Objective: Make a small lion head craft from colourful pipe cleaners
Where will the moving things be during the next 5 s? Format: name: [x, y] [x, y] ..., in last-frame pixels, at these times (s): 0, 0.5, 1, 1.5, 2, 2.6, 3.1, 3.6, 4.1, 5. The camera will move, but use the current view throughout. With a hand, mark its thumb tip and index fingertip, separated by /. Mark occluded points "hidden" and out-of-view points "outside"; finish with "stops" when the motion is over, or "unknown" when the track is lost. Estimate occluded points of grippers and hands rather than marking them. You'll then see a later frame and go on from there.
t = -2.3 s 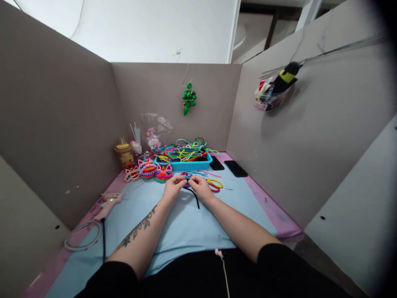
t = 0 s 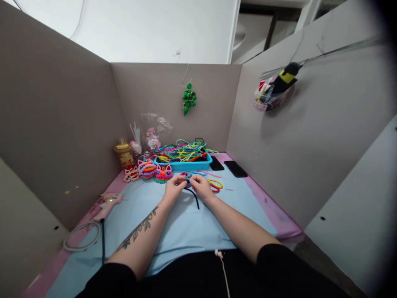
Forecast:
small blue and black pipe cleaner coil: [188, 180] [188, 180] [188, 180] [188, 180] [188, 181] [188, 179] [198, 175] [206, 181] [191, 178] [190, 178]
left hand: [196, 185]/[195, 182] [196, 185]/[195, 183] [195, 185]/[195, 183] [195, 185]/[195, 183] [195, 185]/[195, 183] [196, 183]/[192, 180] [191, 177]/[190, 184] [200, 185]/[199, 186] stops
right hand: [199, 182]/[201, 186] [199, 182]/[201, 186] [199, 182]/[201, 186] [199, 183]/[201, 186] [199, 183]/[201, 186] [200, 182]/[202, 186] [208, 176]/[208, 179] [212, 182]/[212, 184] [203, 179]/[204, 182] [201, 180]/[203, 184]

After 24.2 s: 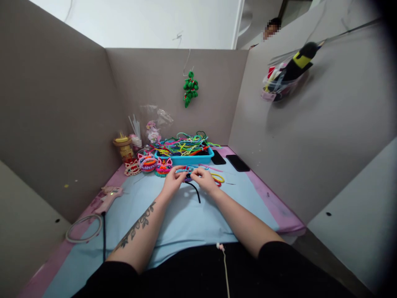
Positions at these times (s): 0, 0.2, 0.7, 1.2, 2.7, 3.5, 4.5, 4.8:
left hand: [196, 176]/[193, 171] [197, 177]/[196, 178] [199, 180]/[197, 183] stops

